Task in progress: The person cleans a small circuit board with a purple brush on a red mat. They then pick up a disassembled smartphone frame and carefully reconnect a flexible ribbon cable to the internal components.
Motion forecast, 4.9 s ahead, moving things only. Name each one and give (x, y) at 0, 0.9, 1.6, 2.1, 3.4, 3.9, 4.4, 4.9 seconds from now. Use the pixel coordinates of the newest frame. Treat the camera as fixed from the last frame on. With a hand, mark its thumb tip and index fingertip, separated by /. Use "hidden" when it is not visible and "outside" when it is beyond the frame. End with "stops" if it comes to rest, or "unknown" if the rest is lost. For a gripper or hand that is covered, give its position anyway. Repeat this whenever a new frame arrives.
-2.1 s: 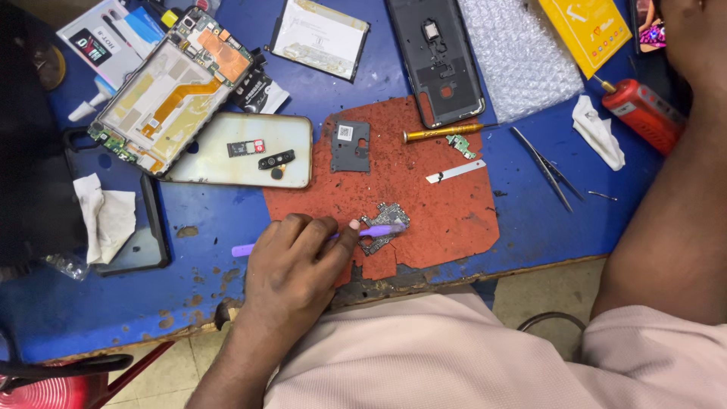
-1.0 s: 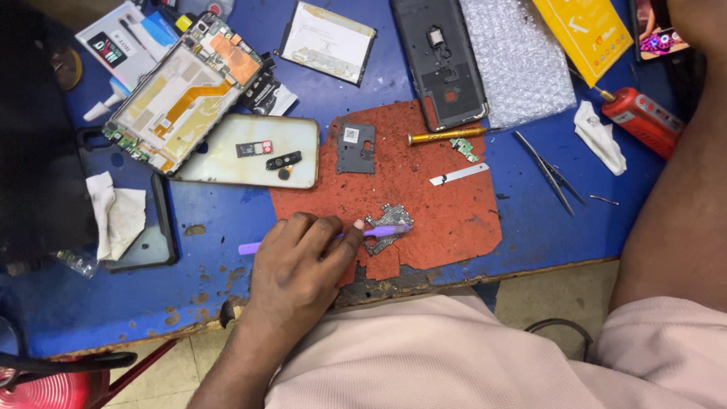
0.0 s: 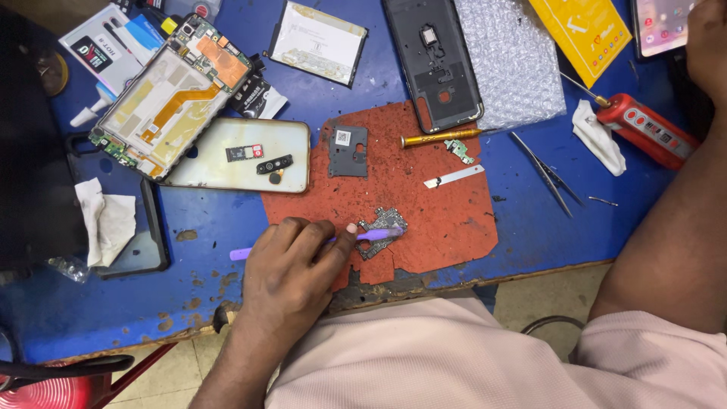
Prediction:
purple brush: (334, 241) (333, 242) (333, 241) (334, 242) (333, 243) (331, 244) (328, 244) (320, 253)
smartphone with lit screen: (663, 25) (675, 6) (677, 19) hidden (675, 41) (663, 60) stops
left hand: (338, 254)/(353, 230) (338, 256)/(354, 233) (338, 255)/(352, 233) (340, 256)/(353, 233) (338, 257)/(354, 231) (337, 257)/(352, 236) (333, 260)/(350, 236) (312, 255)/(317, 240)
right hand: (698, 25)/(697, 13) (644, 27)/(670, 22) (669, 18)/(683, 18) unknown

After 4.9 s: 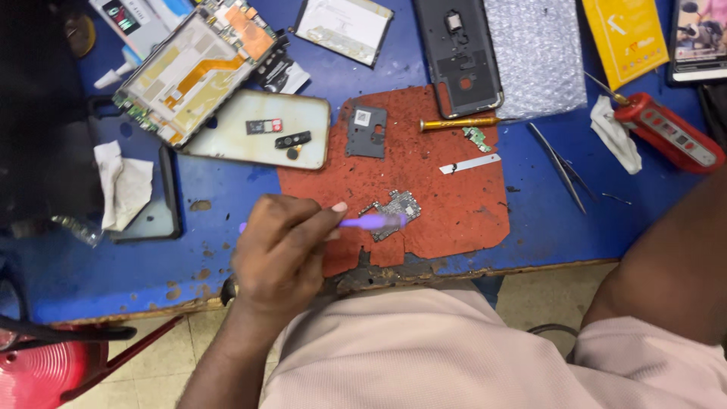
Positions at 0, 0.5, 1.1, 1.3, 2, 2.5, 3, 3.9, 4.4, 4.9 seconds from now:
purple brush: (338, 224) (367, 270) (437, 207) (426, 209) (425, 205) (429, 198) (406, 210) (424, 209) (406, 221) (424, 218)
small circuit board: (391, 214) (391, 214) (371, 216) stops
left hand: (330, 227)/(338, 210) (367, 272)/(368, 254) (356, 243)/(335, 178) (355, 244)/(332, 177) (359, 240)/(340, 175) (357, 240)/(341, 176) (356, 238)/(345, 177) (353, 241)/(340, 178) (348, 242)/(339, 179) (326, 235)/(342, 179)
right hand: (646, 107)/(656, 72) (392, 273)/(387, 258) (471, 208)/(452, 205) (465, 204)/(437, 204) (454, 206)/(427, 200) (455, 206)/(427, 198) (452, 211)/(428, 202) (462, 214)/(441, 208) (460, 223)/(428, 211) (447, 218)/(427, 213)

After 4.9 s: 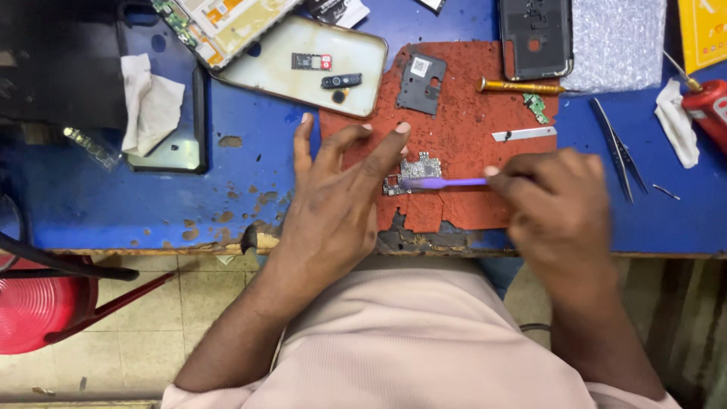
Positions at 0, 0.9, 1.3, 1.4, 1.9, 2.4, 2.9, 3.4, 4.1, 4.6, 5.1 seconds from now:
purple brush: (475, 182) (485, 177) (471, 181) (462, 182) (470, 163) (483, 159) (458, 172) (474, 169) (453, 121) (460, 134) (461, 129)
small circuit board: (416, 175) (415, 175) (420, 174) (420, 172) (424, 174) (422, 175) (421, 179) (419, 180) (422, 182) (427, 177) (441, 164)
left hand: (366, 189)/(402, 124) (362, 188)/(402, 130) (366, 186)/(405, 128) (365, 187)/(405, 124) (400, 199)/(410, 128) (397, 198)/(407, 128) (398, 198)/(405, 128) (395, 199)/(402, 130) (393, 200)/(396, 123) (381, 186)/(422, 139) (413, 159)/(430, 146)
right hand: (500, 184)/(481, 176) (498, 173)/(488, 176) (505, 180)/(489, 178) (512, 178)/(492, 175) (517, 173)/(490, 165) (511, 160)/(489, 158) (503, 164)/(485, 163) (490, 165)/(482, 169) (497, 105)/(489, 92) (502, 124)/(482, 116) (511, 131)/(495, 112)

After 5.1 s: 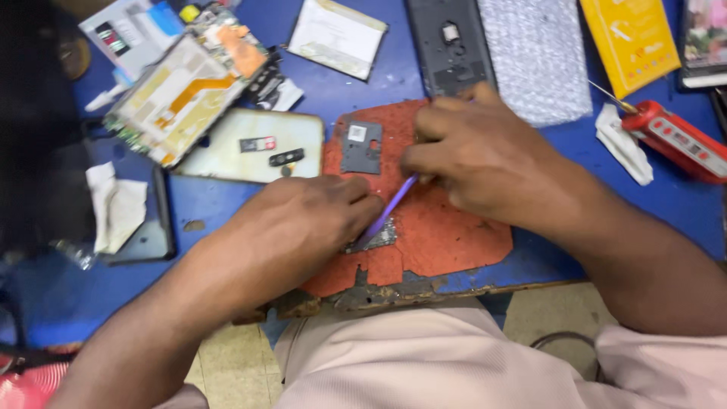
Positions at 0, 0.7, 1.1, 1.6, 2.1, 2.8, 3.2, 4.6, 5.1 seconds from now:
purple brush: (403, 190) (402, 188) (402, 192) (391, 209) (399, 191) (399, 193) (393, 204) (404, 187) (393, 205)
left hand: (346, 233)/(363, 218) (344, 226)/(349, 219) (338, 226)/(342, 222) (339, 225)/(342, 223) (335, 227)/(344, 224) (340, 226)/(346, 222) (337, 229)/(346, 225) (333, 229)/(347, 217) (336, 230)/(350, 220)
right hand: (450, 185)/(430, 172) (442, 177)/(425, 171) (431, 186)/(421, 181) (432, 188)/(418, 185) (438, 190)/(417, 180) (437, 185)/(425, 179) (438, 188)/(423, 184) (445, 181)/(430, 175) (436, 195)/(417, 184)

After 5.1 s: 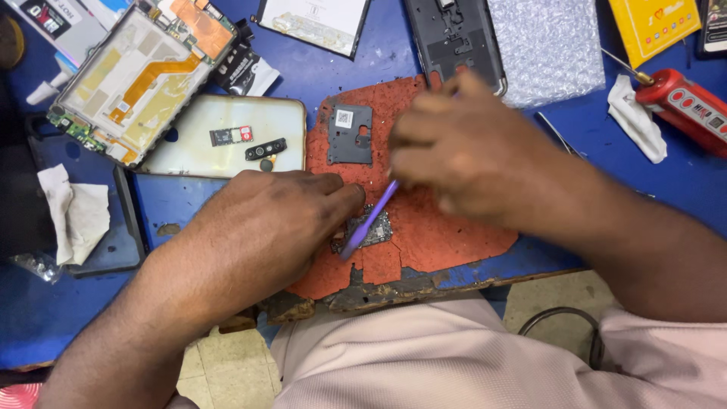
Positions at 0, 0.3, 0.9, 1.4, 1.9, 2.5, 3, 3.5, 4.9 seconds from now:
purple brush: (389, 193) (391, 184) (403, 175) (386, 196) (394, 187) (404, 180) (389, 198) (394, 189) (390, 201)

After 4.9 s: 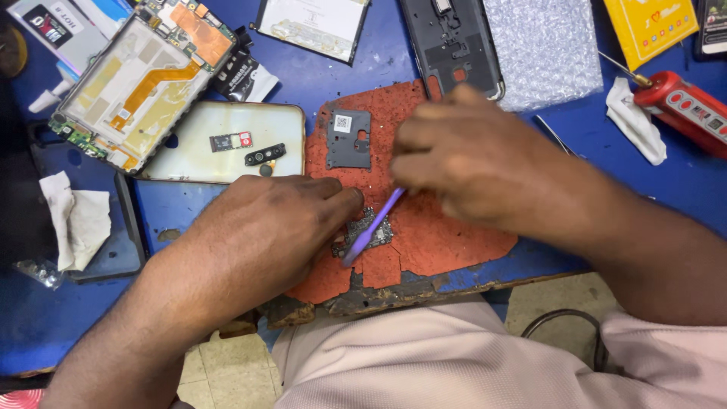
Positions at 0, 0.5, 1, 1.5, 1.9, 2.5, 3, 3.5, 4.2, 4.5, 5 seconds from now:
purple brush: (392, 200) (407, 186) (392, 195) (404, 189) (405, 187) (405, 189) (386, 212) (413, 184) (407, 190) (410, 187) (387, 210)
right hand: (446, 178)/(422, 176) (450, 183)/(425, 175) (438, 181)/(417, 174) (440, 188)/(411, 179) (444, 187)/(422, 181) (445, 189)/(425, 182) (435, 197)/(413, 190) (445, 188)/(428, 181) (447, 199)/(407, 181) (449, 194)/(421, 182) (455, 201)/(426, 191)

